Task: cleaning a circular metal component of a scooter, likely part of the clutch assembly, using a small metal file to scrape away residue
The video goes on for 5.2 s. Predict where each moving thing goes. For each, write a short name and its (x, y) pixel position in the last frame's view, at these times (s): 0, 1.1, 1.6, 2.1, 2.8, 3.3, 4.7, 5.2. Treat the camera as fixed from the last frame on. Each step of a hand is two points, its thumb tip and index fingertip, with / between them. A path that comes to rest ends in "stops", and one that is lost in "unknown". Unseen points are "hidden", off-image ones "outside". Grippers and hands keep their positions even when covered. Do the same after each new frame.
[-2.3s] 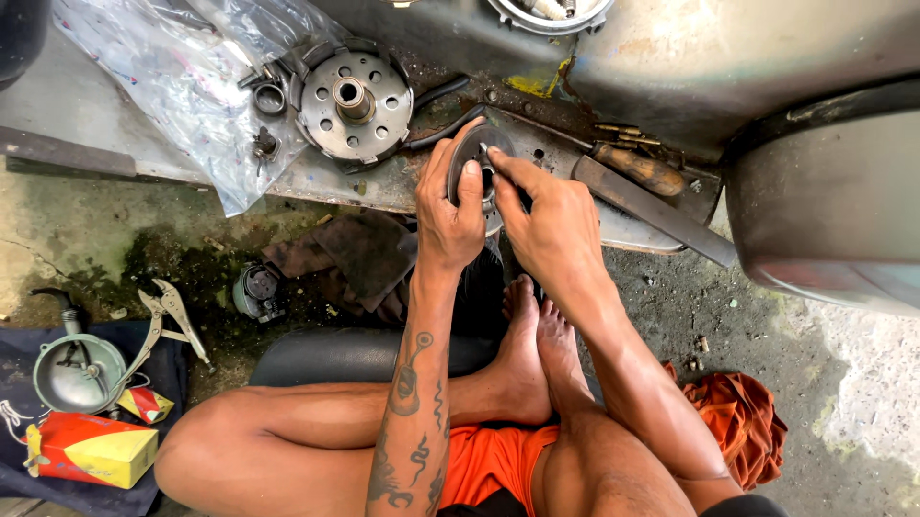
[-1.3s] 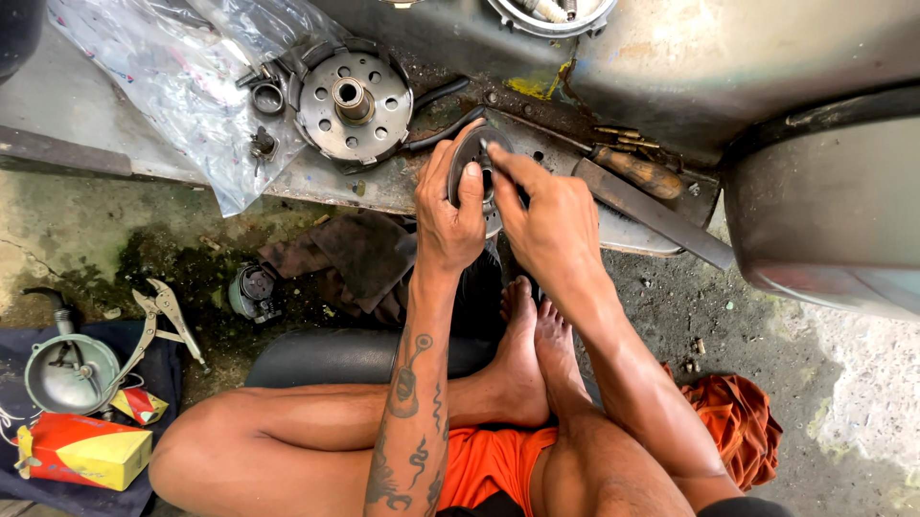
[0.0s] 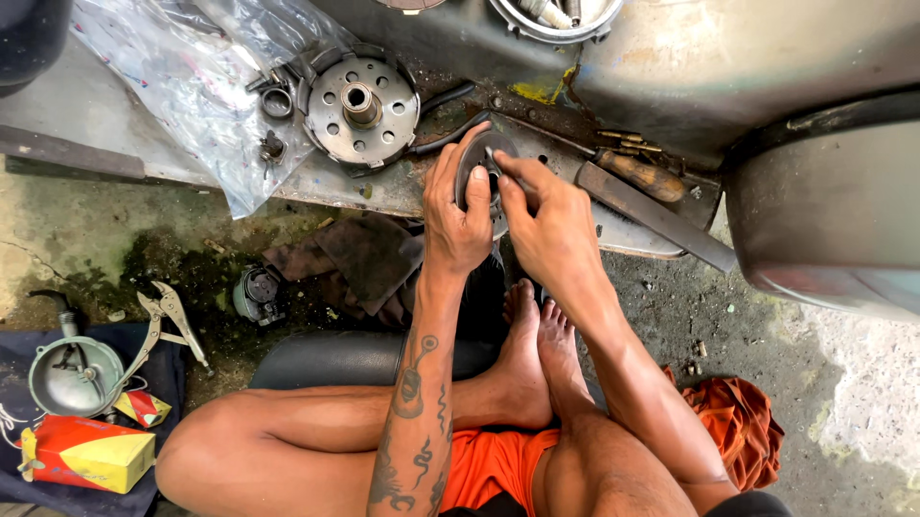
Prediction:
round metal clutch plate with center hole: (487, 175) (491, 175) (491, 182) (494, 195) (492, 193) (496, 191) (496, 186) (492, 185)
small thin metal file: (490, 155) (491, 151) (542, 132) (549, 156) (538, 151) (545, 161) (497, 180) (493, 177)
left hand: (476, 165)/(487, 117) (477, 167)/(488, 118) (465, 167)/(473, 120) (499, 157)/(495, 155) (470, 158)/(506, 137) (462, 163)/(493, 133) (467, 157)/(490, 131) (463, 154)/(488, 130)
right hand: (509, 175)/(491, 154) (507, 172)/(491, 146) (551, 150)/(537, 129) (538, 172)/(531, 194) (531, 169)/(518, 175) (548, 184)/(543, 161) (509, 198)/(497, 173) (508, 195)/(497, 174)

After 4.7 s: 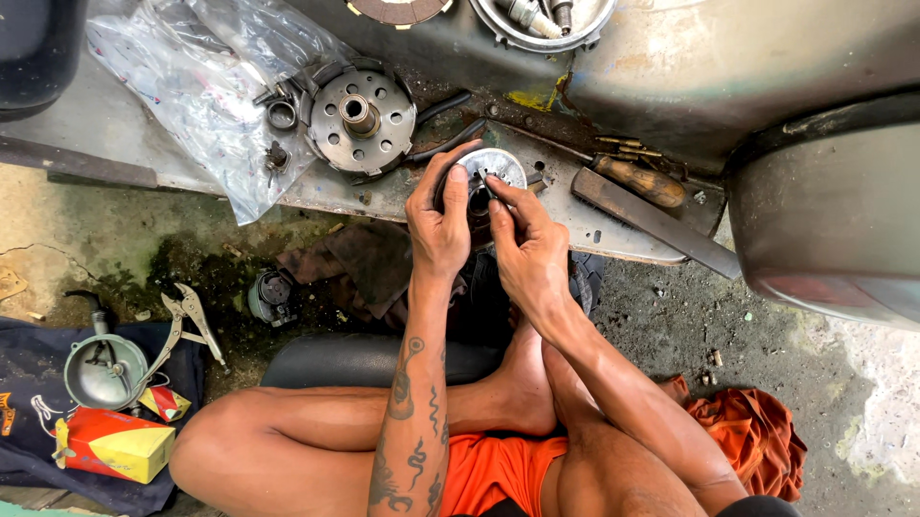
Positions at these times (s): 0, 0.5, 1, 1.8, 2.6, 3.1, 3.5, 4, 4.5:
small thin metal file: (489, 187) (486, 183) (490, 185) (486, 184) (491, 165) (543, 168) (538, 167) (516, 171) (493, 154)
left hand: (455, 165)/(478, 140) (451, 162)/(476, 138) (449, 164)/(471, 141) (447, 160)/(471, 140) (456, 165)/(480, 150) (442, 173)/(466, 179) (477, 150)/(492, 151) (468, 156)/(482, 120) (470, 157)/(484, 120)
right hand: (501, 204)/(489, 180) (500, 202)/(489, 181) (498, 204)/(493, 185) (497, 202)/(486, 178) (496, 183)/(487, 157) (546, 187)/(544, 160) (544, 186)/(539, 160) (521, 192)/(522, 153) (499, 172)/(488, 140)

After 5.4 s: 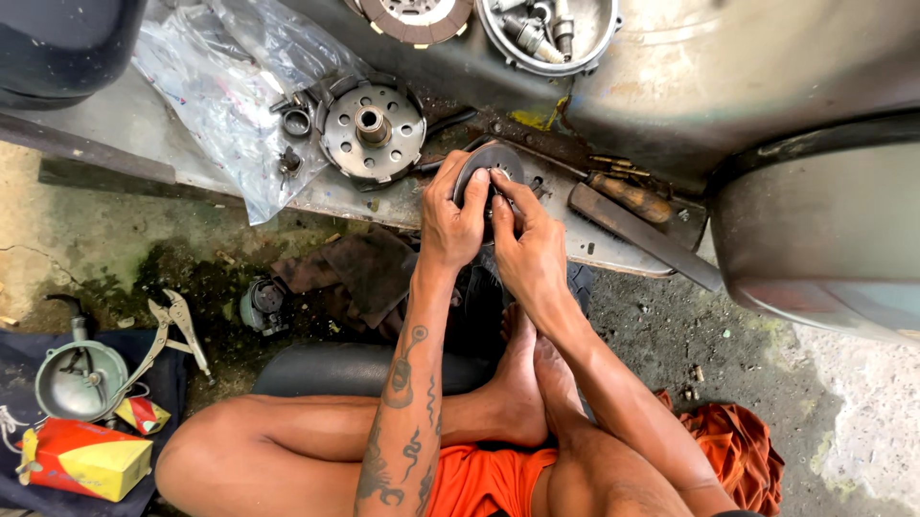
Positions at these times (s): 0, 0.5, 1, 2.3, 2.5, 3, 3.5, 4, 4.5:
small thin metal file: (494, 184) (530, 184) (526, 184) (488, 179) (495, 173) (492, 172) (483, 189) (489, 194) (513, 151)
left hand: (481, 168)/(497, 155) (468, 170)/(486, 163) (466, 166)/(483, 159) (467, 166)/(477, 155) (466, 167)/(479, 157) (468, 167)/(479, 155) (463, 163)/(475, 154) (464, 166)/(477, 157) (466, 167)/(481, 160)
right hand: (501, 201)/(491, 177) (536, 204)/(533, 167) (528, 203)/(530, 167) (500, 198)/(489, 171) (500, 188)/(493, 158) (499, 188)/(492, 161) (487, 207)/(478, 179) (494, 209)/(487, 184) (519, 168)/(512, 140)

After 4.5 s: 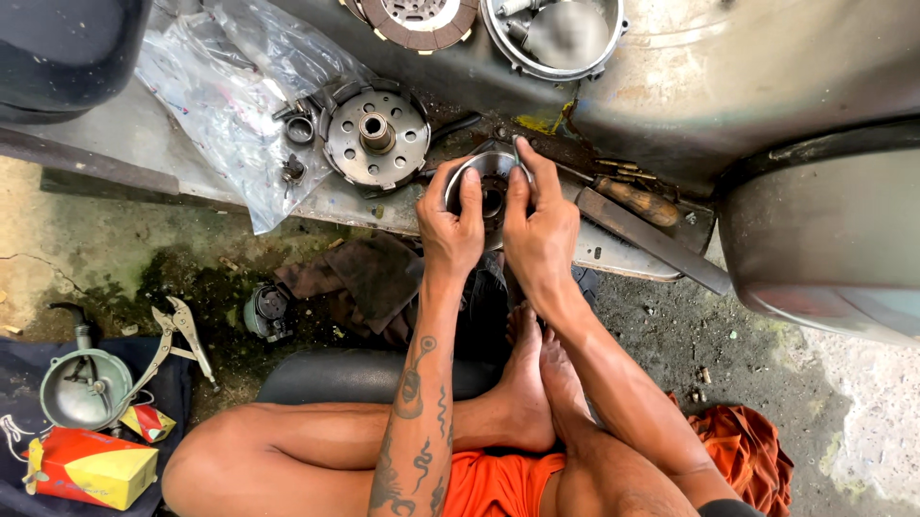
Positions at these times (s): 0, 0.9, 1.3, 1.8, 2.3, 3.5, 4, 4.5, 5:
small thin metal file: (516, 155) (509, 153) (556, 173) (551, 172) (548, 174) (504, 195) (496, 189) stops
right hand: (522, 173)/(515, 145) (511, 177)/(503, 143) (560, 192)/(563, 160) (557, 192)/(559, 161) (550, 194)/(553, 160) (512, 213)/(503, 187) (505, 203)/(495, 179) (496, 209)/(493, 188) (501, 199)/(493, 182)

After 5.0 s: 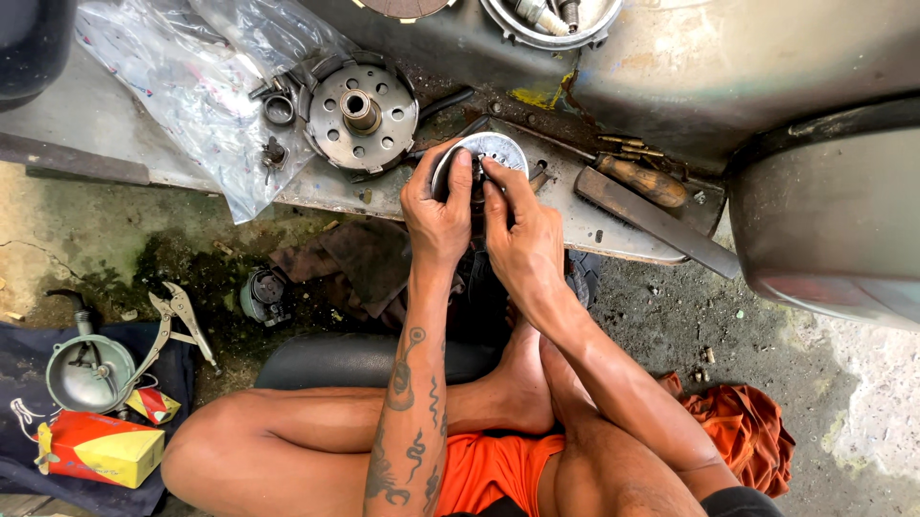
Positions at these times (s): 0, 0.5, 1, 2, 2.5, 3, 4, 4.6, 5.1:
round metal clutch plate with center hole: (480, 175) (481, 175) (480, 174) (475, 175) (480, 171) (480, 175) (479, 175) (485, 185) (498, 182)
small thin metal file: (483, 171) (479, 167) (476, 170) (476, 165) (475, 163) (479, 172) hidden (516, 163) (544, 147)
left hand: (460, 155)/(468, 144) (463, 155)/(470, 142) (452, 155)/(467, 142) (452, 158)/(470, 143) (460, 155)/(469, 143) (459, 157)/(469, 145) (459, 157)/(471, 143) (460, 160)/(475, 149) (488, 140)/(484, 149)
right hand: (493, 184)/(485, 165) (493, 183)/(483, 164) (487, 183)/(477, 167) (486, 166)/(477, 148) (485, 178)/(475, 158) (486, 185)/(478, 165) (482, 170)/(478, 148) (520, 177)/(523, 148) (548, 164)/(546, 138)

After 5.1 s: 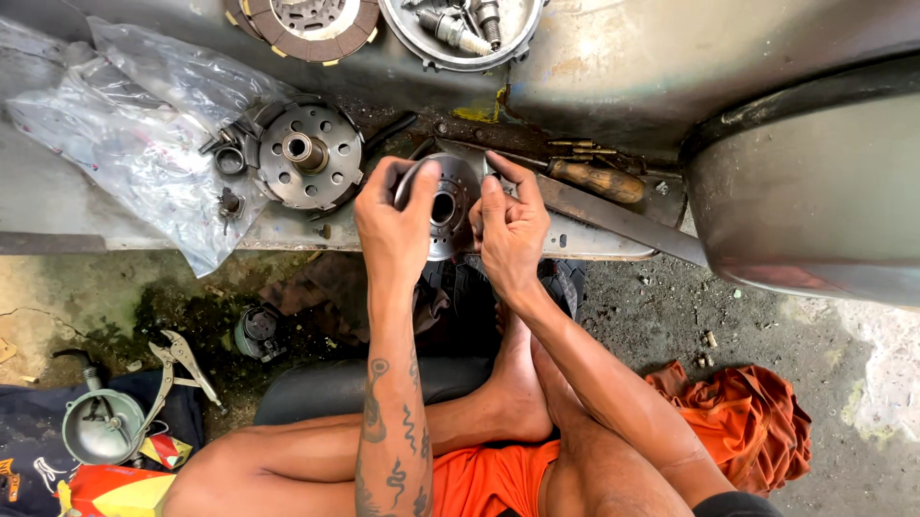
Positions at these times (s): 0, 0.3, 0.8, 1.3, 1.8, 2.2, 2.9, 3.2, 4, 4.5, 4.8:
round metal clutch plate with center hole: (444, 205) (432, 213) (424, 229) (423, 225) (421, 227) (425, 208) (437, 201) stops
small thin metal file: (486, 165) (477, 168) (474, 175) (472, 175) (470, 176) (463, 178) (465, 189) (465, 186) (470, 187) (470, 188) (468, 178)
left hand: (427, 167)/(427, 175) (386, 183)/(411, 184) (392, 199)/(412, 187) (381, 202)/(409, 187) (380, 201)/(406, 183) (398, 178)/(409, 171) (447, 162)/(451, 163) (452, 158)/(452, 160) (459, 153)/(457, 161) (458, 153)/(456, 163) (453, 154)/(454, 170)
right hand: (492, 181)/(487, 156) (481, 185)/(479, 158) (483, 189)/(478, 164) (479, 190)/(474, 165) (478, 190)/(473, 164) (469, 193)/(465, 167) (470, 201)/(463, 183) (473, 199)/(466, 180) (478, 199)/(471, 182) (482, 195)/(471, 178) (473, 194)/(471, 171)

